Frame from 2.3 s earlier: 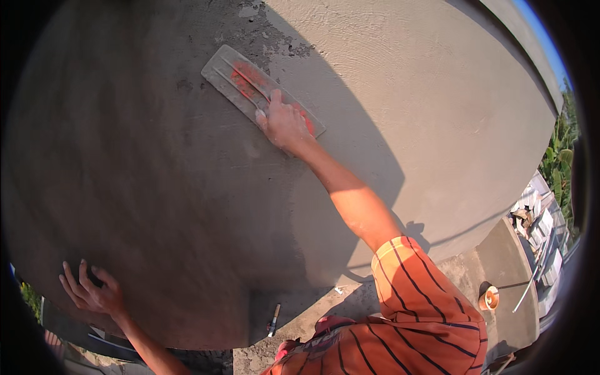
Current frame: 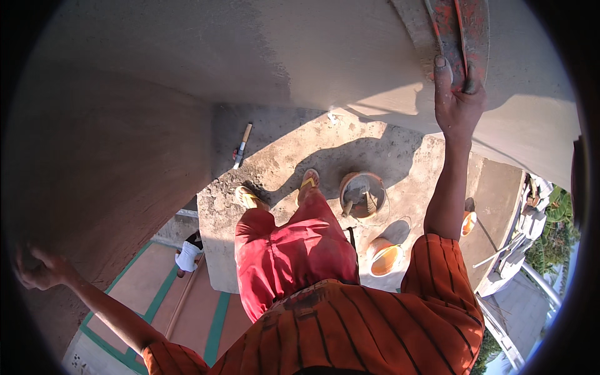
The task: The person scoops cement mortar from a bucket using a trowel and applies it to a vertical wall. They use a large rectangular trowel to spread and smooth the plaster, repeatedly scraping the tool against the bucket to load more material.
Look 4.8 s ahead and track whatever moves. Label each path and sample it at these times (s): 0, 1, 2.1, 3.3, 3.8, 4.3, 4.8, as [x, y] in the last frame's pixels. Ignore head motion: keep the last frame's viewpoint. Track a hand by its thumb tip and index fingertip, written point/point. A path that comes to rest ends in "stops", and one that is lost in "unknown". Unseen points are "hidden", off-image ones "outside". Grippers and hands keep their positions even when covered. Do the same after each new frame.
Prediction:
large rectangular red-handled trowel: [450, 37] [345, 80] [344, 103] [335, 136] [330, 129] [337, 126] [353, 123]
small wooden-handled trowel: [369, 200] [369, 200] [369, 200] [369, 200] [369, 200] [361, 179] [381, 161]
orange bucket of mortar: [362, 196] [362, 196] [362, 196] [361, 195] [356, 173] [357, 159] [356, 158]
short pipe with red valve: [243, 146] [236, 143] [309, 156] hidden [319, 159] stops
left hand: [29, 247]/[20, 245] [245, 136]/[241, 130] [313, 158]/[314, 149] [327, 141]/[331, 147] [323, 135]/[330, 140] [328, 135]/[335, 134] [340, 128]/[347, 129]
right hand: [437, 61]/[448, 53] [348, 99]/[358, 95] [345, 112]/[352, 112] [377, 173]/[379, 172] [345, 149]/[355, 153] [355, 174]/[362, 177] [375, 163]/[378, 161]

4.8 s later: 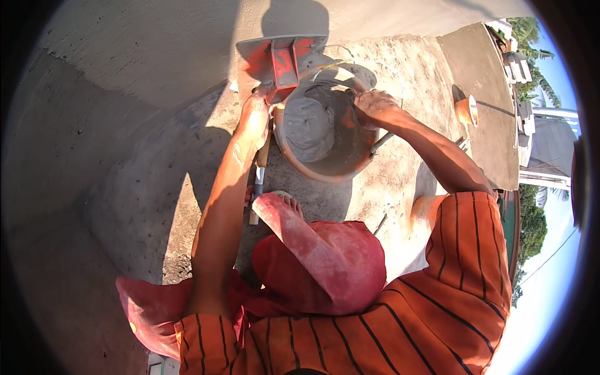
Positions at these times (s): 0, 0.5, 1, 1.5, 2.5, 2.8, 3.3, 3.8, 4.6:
large rectangular red-handled trowel: [279, 64] [337, 80] [353, 96] [370, 122] [373, 139] [345, 120] [285, 108] [267, 129] [326, 128]
small wooden-handled trowel: [361, 101] [361, 148] [367, 160] [373, 158] [357, 195] [351, 198] [356, 167] [365, 157] [377, 166]
orange bucket of mortar: [326, 123] [346, 137] [355, 149] [355, 160] [359, 176] [358, 166] [311, 137] stops
left hand: [263, 89]/[276, 84] [320, 98]/[328, 103] [340, 101]/[353, 105] [356, 114]/[361, 123] [372, 143]/[384, 134] [348, 125]/[358, 126] [276, 120]/[277, 116] [274, 144]/[272, 135] [328, 150]/[322, 132]
right hand: [361, 108]/[361, 103] [374, 159]/[374, 154] [372, 172]/[373, 167] [378, 169]/[380, 165] [353, 196]/[350, 192] [342, 197]/[345, 204] [355, 172]/[355, 181] [369, 163]/[369, 175] [375, 190]/[373, 174]

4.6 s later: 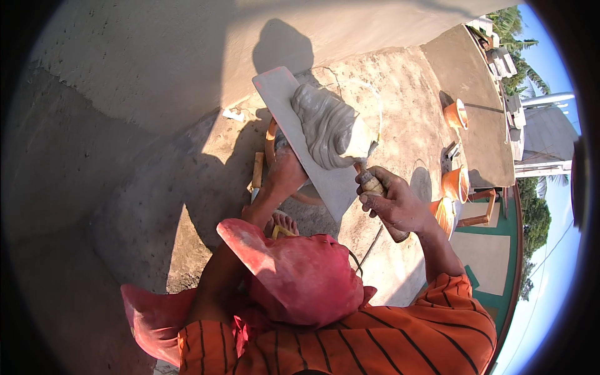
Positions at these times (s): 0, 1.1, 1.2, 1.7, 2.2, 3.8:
large rectangular red-handled trowel: [314, 142] [337, 145] [335, 142] [333, 145] [332, 131] [166, 163]
small wooden-handled trowel: [364, 173] [373, 144] [372, 144] [372, 138] hidden [329, 175]
left hand: [318, 163]/[311, 147] [336, 162]/[335, 140] [339, 161]/[338, 137] [335, 161]/[334, 141] [342, 157]/[337, 136] [169, 170]/[166, 170]
right hand: [364, 196]/[361, 182] [355, 160]/[359, 144] [355, 165]/[359, 150] [365, 175]/[375, 161] [362, 181]/[363, 168] [184, 179]/[175, 166]

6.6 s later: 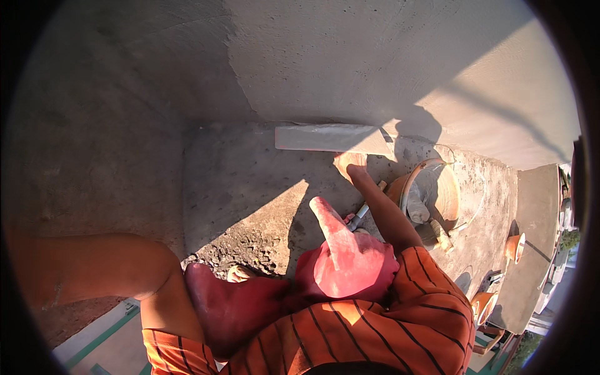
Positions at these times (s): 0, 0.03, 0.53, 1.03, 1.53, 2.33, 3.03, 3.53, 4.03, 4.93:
large rectangular red-handled trowel: [333, 139] [332, 142] [360, 36] outside hidden hidden [323, 63] hidden [371, 99] hidden
right hand: [338, 150]/[341, 142] [338, 152]/[340, 142] [369, 64]/[381, 49] unknown

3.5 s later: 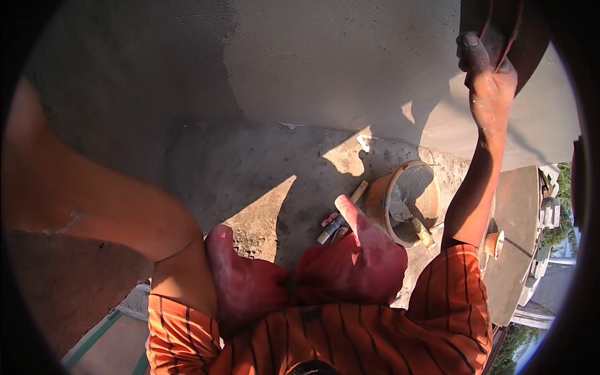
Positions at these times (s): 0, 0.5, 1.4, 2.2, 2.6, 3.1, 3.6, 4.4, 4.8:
large rectangular red-handled trowel: [506, 33] [362, 107] hidden [536, 85] [491, 125] [410, 164] [383, 155] [428, 201] [437, 215]
small wooden-handled trowel: [415, 225] [415, 225] [415, 225] [415, 225] [415, 225] [412, 223] [410, 222] [420, 251] [439, 261]
orange bucket of mortar: [404, 203] [404, 203] [404, 203] [404, 203] [404, 203] [404, 203] [404, 203] [406, 229] [412, 232]
right hand: [458, 43]/[462, 42] [364, 124]/[371, 115] unknown

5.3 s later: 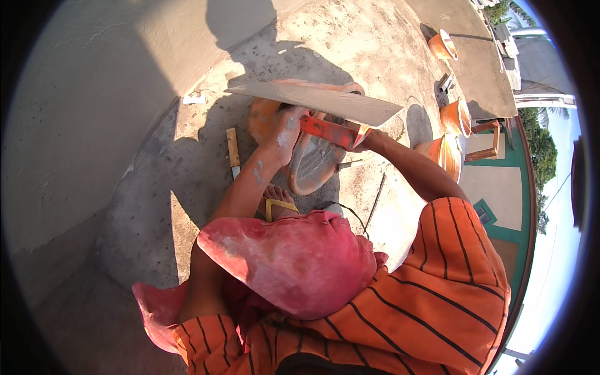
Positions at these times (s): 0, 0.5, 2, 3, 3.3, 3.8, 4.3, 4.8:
large rectangular red-handled trowel: [319, 106] [300, 98] [255, 111] [306, 119] [314, 120] [294, 111] [234, 92] [138, 187]
small wooden-handled trowel: [357, 143] [331, 165] [348, 123] [342, 93] [348, 100] [332, 88] [307, 144] [303, 134]
orange bucket of mortar: [311, 145] [309, 137] [266, 111] stops
left hand: [304, 100]/[308, 108] [281, 95]/[294, 91] [269, 135]/[266, 125] [316, 139]/[315, 114] [321, 144]/[321, 119] [316, 136]/[310, 108] [268, 110]/[263, 94] [157, 185]/[150, 177]
right hand: [336, 142]/[330, 129] [316, 162]/[315, 165] [358, 127]/[363, 142] [361, 126]/[363, 103] [354, 134]/[359, 112] [348, 131]/[349, 115] [312, 147]/[304, 139] [197, 211]/[179, 208]

